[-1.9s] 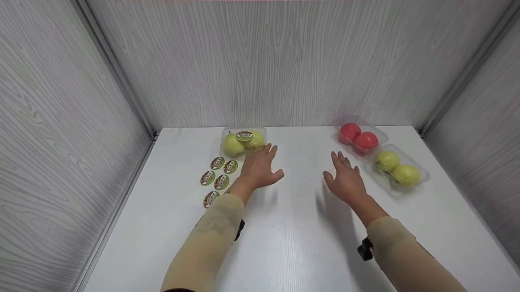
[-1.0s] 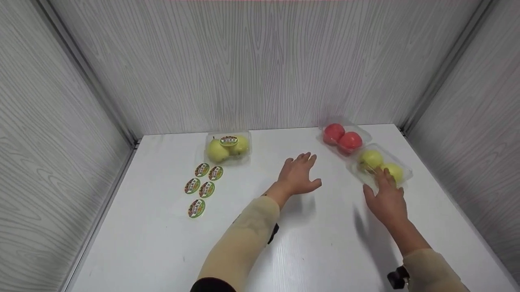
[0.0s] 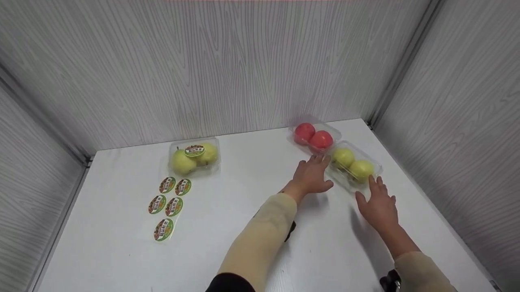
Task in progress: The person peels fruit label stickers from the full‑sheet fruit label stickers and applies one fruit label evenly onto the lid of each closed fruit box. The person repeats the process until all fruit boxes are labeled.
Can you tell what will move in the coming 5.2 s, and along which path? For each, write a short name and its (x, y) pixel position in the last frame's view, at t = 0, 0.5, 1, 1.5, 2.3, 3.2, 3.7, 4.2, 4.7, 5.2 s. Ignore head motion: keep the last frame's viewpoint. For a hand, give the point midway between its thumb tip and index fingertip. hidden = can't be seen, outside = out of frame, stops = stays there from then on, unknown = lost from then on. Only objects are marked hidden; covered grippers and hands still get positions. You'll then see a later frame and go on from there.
clear plastic box of two yellow pears: (353, 165) (353, 165) (354, 166) (351, 168) (342, 176) (307, 182) (285, 181) (267, 183) (257, 185) (251, 186)
left hand: (326, 164) (330, 162) (330, 165) (326, 169) (316, 181) (282, 192) (262, 198) (246, 204) (238, 208) (233, 212)
right hand: (361, 181) (358, 181) (356, 182) (354, 185) (349, 194) (320, 197) (302, 195) (287, 194) (278, 194) (274, 192)

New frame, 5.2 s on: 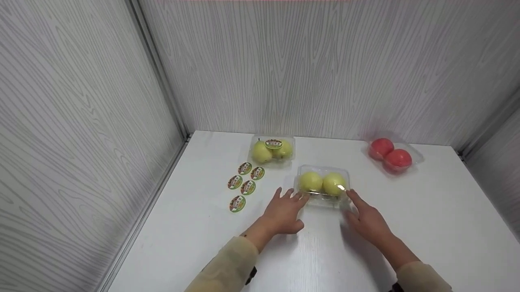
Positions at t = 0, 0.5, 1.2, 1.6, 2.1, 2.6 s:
left hand: (302, 204) (300, 203) (302, 193) (304, 193) (304, 194) (273, 177)
right hand: (344, 196) (343, 195) (342, 192) (340, 194) (338, 194) (327, 187)

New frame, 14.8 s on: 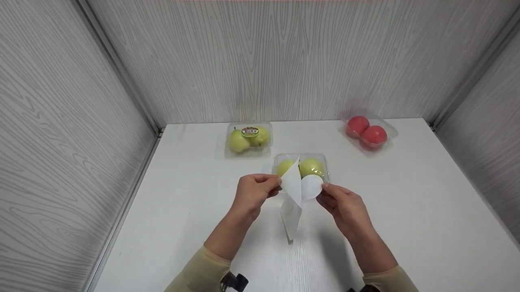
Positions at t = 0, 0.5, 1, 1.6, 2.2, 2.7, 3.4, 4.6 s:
sheet of fruit label stickers: (292, 200) (271, 195) (246, 193) (258, 188) (245, 196) (239, 196) stops
left hand: (277, 176) (243, 176) (249, 167) (222, 172) (203, 180) (196, 180) (196, 182) (233, 159)

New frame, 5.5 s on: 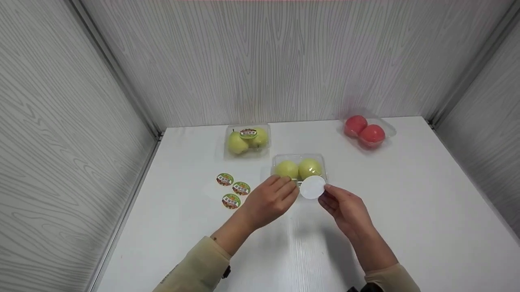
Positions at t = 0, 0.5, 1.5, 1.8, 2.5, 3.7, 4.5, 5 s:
round green fruit label sticker: (313, 187) (312, 189) (311, 190) (308, 190) (310, 180) (311, 181) (308, 175) (306, 165)
left hand: (290, 184) (297, 189) (298, 191) (297, 190) (295, 179) (297, 178) (293, 170) (292, 160)
right hand: (319, 183) (319, 184) (317, 187) (318, 185) (323, 177) (319, 177) (316, 171) (314, 161)

